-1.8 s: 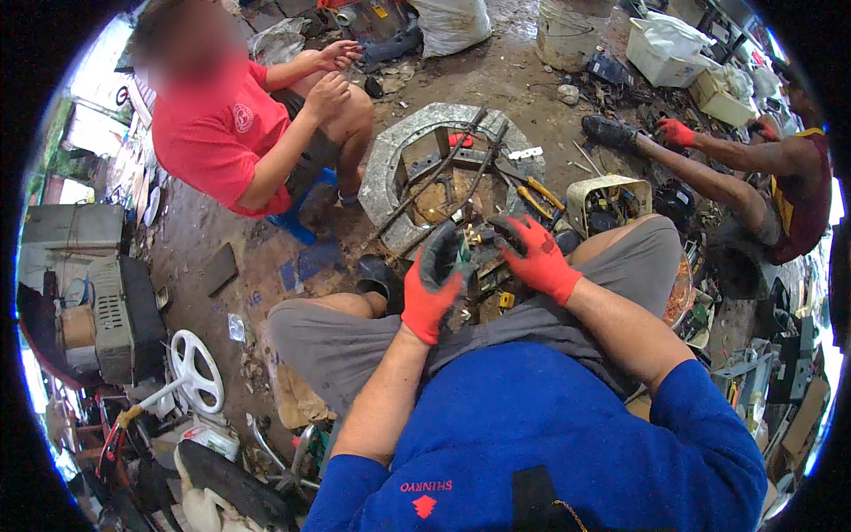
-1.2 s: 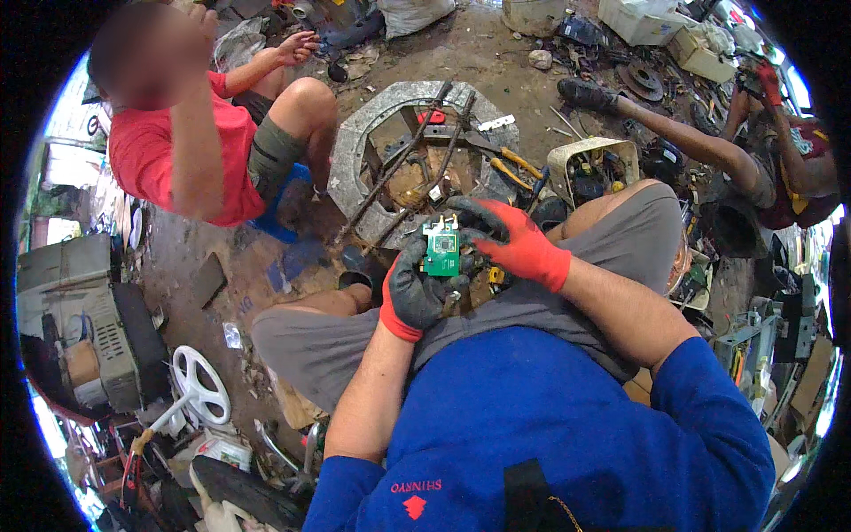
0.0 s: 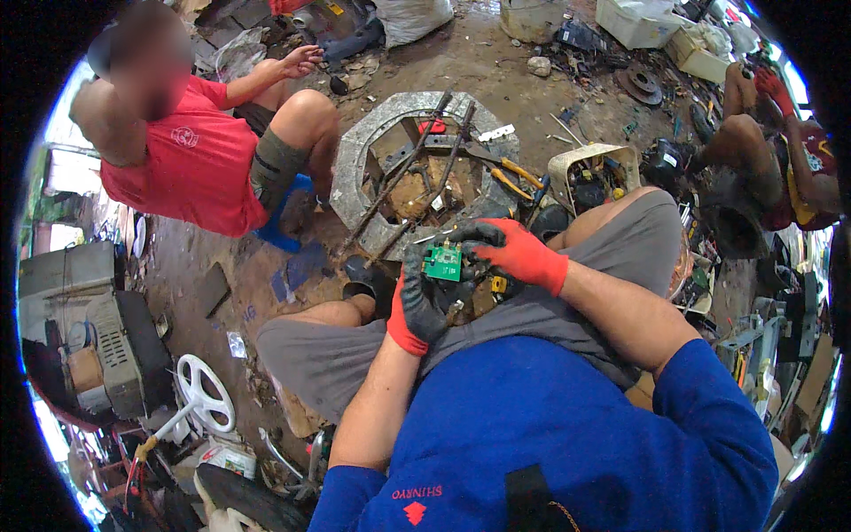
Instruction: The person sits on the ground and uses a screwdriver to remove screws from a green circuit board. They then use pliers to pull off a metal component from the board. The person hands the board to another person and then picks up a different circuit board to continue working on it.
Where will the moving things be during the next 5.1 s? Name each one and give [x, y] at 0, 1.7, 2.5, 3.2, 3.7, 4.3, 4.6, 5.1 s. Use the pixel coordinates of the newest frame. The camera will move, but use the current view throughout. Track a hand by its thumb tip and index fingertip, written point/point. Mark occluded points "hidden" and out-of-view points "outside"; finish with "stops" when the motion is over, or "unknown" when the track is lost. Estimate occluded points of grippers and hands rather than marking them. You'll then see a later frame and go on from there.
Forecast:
small green circuit board: [443, 262] [411, 261] [416, 263] [416, 233] [303, 51] stops
yellow-handled cutting pliers: [509, 174] [509, 174] [509, 174] [500, 172] [496, 173] [492, 165] [492, 168] [496, 160]
left hand: [407, 248]/[447, 238] [387, 248]/[417, 237] [404, 246]/[415, 236] [382, 255]/[400, 239] [384, 251]/[405, 223] [392, 247]/[418, 226] [395, 246]/[420, 226] [398, 242]/[423, 225]
right hand: [473, 251]/[459, 236] [466, 284]/[448, 249] [473, 249]/[470, 217] [506, 196]/[511, 163] [503, 189]/[509, 169] [497, 185]/[515, 167] [497, 194]/[512, 171] [498, 181]/[521, 162]

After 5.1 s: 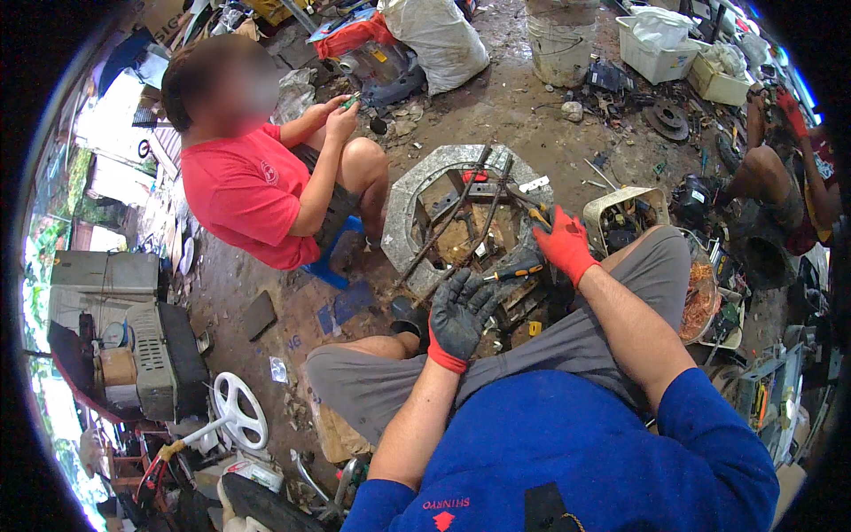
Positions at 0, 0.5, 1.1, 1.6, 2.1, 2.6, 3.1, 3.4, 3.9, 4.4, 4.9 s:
yellow-handled cutting pliers: [532, 210] [528, 206] [517, 207] [502, 205] [499, 208] [509, 205] [505, 211] [509, 210] [508, 209] [504, 213] [497, 219]
left hand: [442, 287]/[465, 272] [445, 283]/[467, 269] [442, 288]/[463, 275] [411, 254]/[433, 244] [352, 135]/[376, 136] [352, 130]/[376, 133] [342, 132]/[366, 134] [340, 132]/[362, 132] [348, 132]/[364, 133] [364, 149]/[378, 147] [358, 157]/[364, 150]
right hand: [534, 230]/[555, 211] [535, 220]/[549, 206] [524, 251]/[532, 214] [509, 230]/[503, 209] [500, 234]/[513, 210] [507, 237]/[513, 213] [503, 241]/[511, 216] [505, 240]/[509, 219] [504, 241]/[510, 221] [502, 242]/[507, 222] [498, 248]/[502, 235]

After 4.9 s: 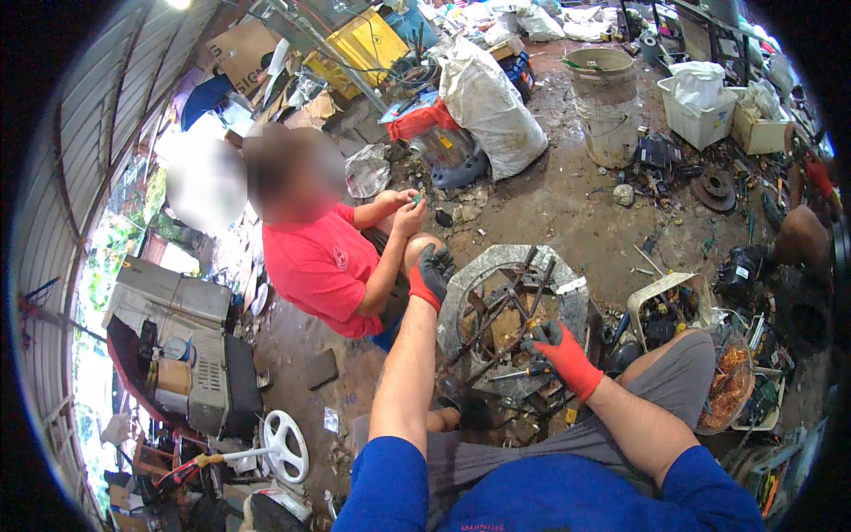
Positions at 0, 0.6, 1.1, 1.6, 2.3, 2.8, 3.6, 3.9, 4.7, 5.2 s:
small green circuit board: [418, 198] [418, 198] [418, 198] [418, 198] [418, 198] [430, 215] [428, 341] [395, 414] [422, 453] [422, 437]
yellow-handled cutting pliers: [532, 321] [538, 318] [528, 328] [528, 329] [535, 326] [536, 327] [534, 333] [528, 389] [489, 416] [492, 381]
left hand: [426, 245]/[432, 239] [425, 240]/[432, 233] [415, 235]/[424, 226] [427, 216]/[433, 211] [424, 212]/[442, 211] [428, 218]/[437, 217] [431, 340]/[441, 320] [413, 400]/[428, 365] [441, 430]/[464, 419] [449, 421]/[465, 388]
right hand: [533, 344]/[541, 332] [537, 341]/[546, 322] [529, 348]/[543, 325] [531, 350]/[535, 332] [536, 344]/[541, 333] [535, 345]/[539, 333] [543, 360]/[533, 336] [537, 427]/[527, 389] [495, 443]/[489, 423] [491, 415]/[497, 390]

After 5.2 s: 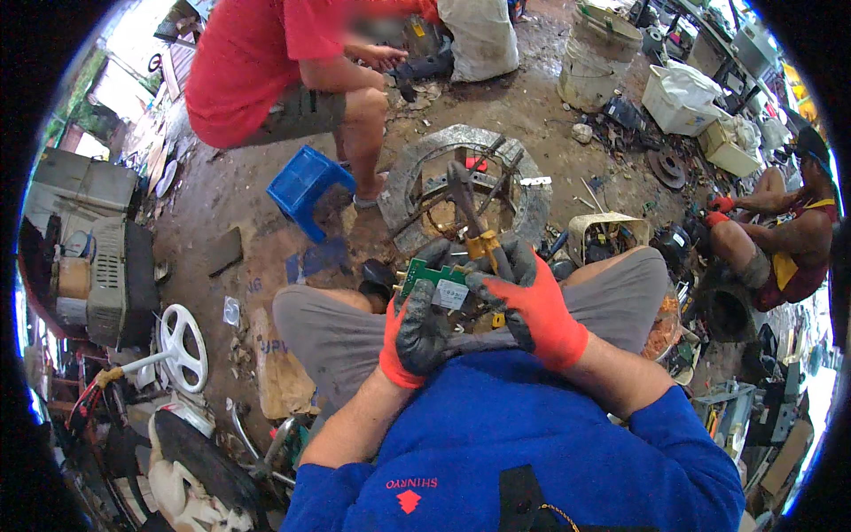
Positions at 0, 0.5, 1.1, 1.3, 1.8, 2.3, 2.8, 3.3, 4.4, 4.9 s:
small green circuit board: [435, 285] [376, 288] [373, 291] [373, 293] [384, 295] [384, 294] [396, 300] [396, 304] [400, 293] [415, 278]
yellow-handled cutting pliers: [480, 241] [482, 295] [489, 312] [489, 310] [491, 313] [493, 311] [496, 318] [490, 325] [484, 311] [475, 296]
left hand: [429, 285]/[441, 248] [366, 266]/[393, 229] [364, 276]/[398, 239] [370, 276]/[400, 238] [383, 276]/[417, 245] [387, 276]/[417, 247] [401, 282]/[427, 258] [401, 290]/[430, 278] [404, 270]/[419, 269] [417, 259]/[426, 255]
right hand: [479, 282]/[482, 254] [501, 342]/[491, 298] [511, 358]/[498, 319] [514, 358]/[500, 316] [514, 354]/[505, 311] [515, 349]/[509, 306] [502, 348]/[496, 296] [493, 350]/[490, 314] [490, 333]/[494, 290] [482, 321]/[487, 287]

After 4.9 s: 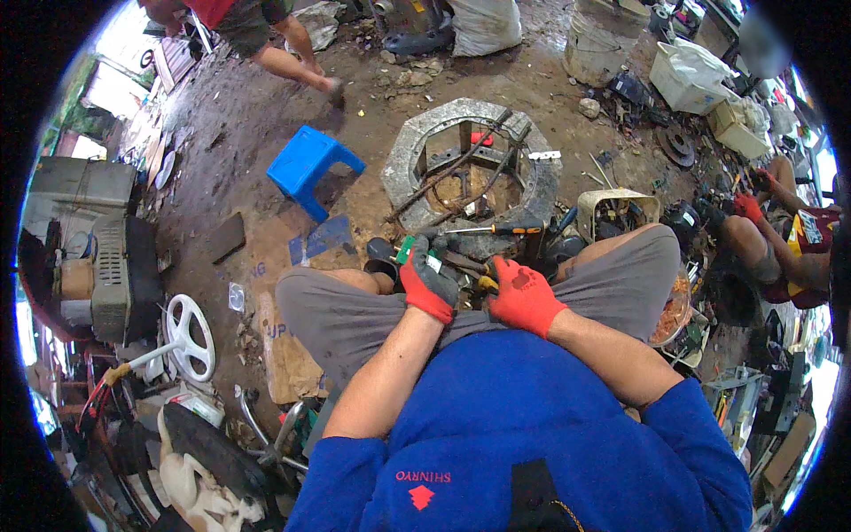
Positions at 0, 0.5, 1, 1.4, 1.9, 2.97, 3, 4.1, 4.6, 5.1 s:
small green circuit board: [422, 257] [421, 256] [423, 255] [420, 258] [423, 262] [427, 265] [427, 266] [350, 152] [377, 137] [384, 141]
yellow-handled cutting pliers: [484, 274] [490, 275] [504, 283] [502, 286] [500, 290] [494, 285] [495, 285] [504, 239] [498, 249] [501, 249]
left hand: [423, 236]/[432, 232] [417, 236]/[435, 230] [423, 234]/[448, 224] [415, 236]/[439, 226] [421, 241]/[445, 227] [413, 241]/[436, 224] [413, 241]/[437, 224] [357, 137]/[361, 132] [393, 133]/[392, 126] [395, 141]/[392, 136]
right hand: [492, 299]/[497, 264] [498, 299]/[498, 268] [525, 320]/[503, 304] [522, 323]/[504, 311] [511, 314]/[489, 289] [512, 306]/[496, 281] [514, 305]/[498, 281] [530, 270]/[514, 257] [517, 265]/[506, 242] [516, 265]/[505, 242]

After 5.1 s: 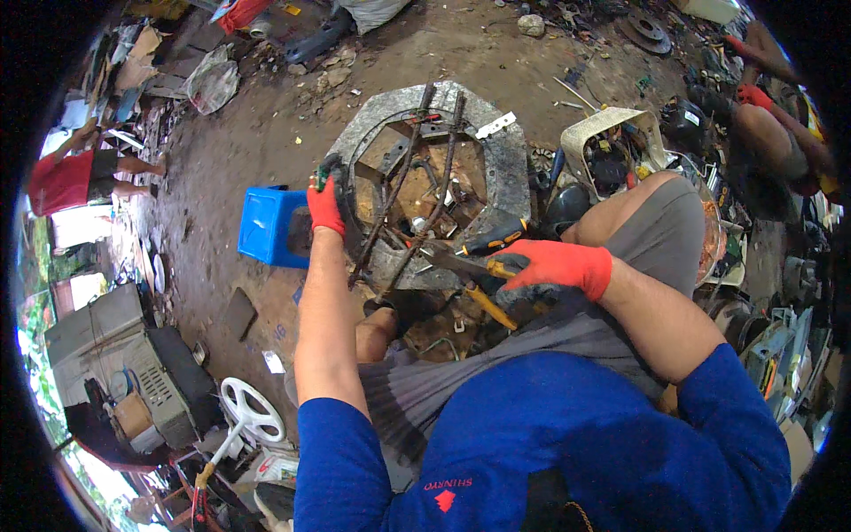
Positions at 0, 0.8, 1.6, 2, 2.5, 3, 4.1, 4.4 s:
small green circuit board: [320, 180] [283, 206] [355, 360] [360, 336] [358, 366] [365, 335] [380, 338] [386, 333]
yellow-handled cutting pliers: [481, 277] [482, 273] [500, 283] [505, 322] [507, 346] [488, 342] [477, 302] [478, 301]
left hand: [331, 175]/[327, 168] [279, 190]/[281, 177] [301, 358]/[355, 302] [377, 348]/[362, 298] [383, 377]/[389, 310] [389, 355]/[375, 326] [392, 343]/[387, 328] [400, 338]/[393, 325]
right hand: [502, 295]/[485, 261] [502, 289]/[484, 255] [506, 318]/[482, 270] [517, 350]/[483, 301] [521, 377]/[491, 325] [509, 378]/[485, 321] [521, 348]/[504, 323] [522, 347]/[504, 320]

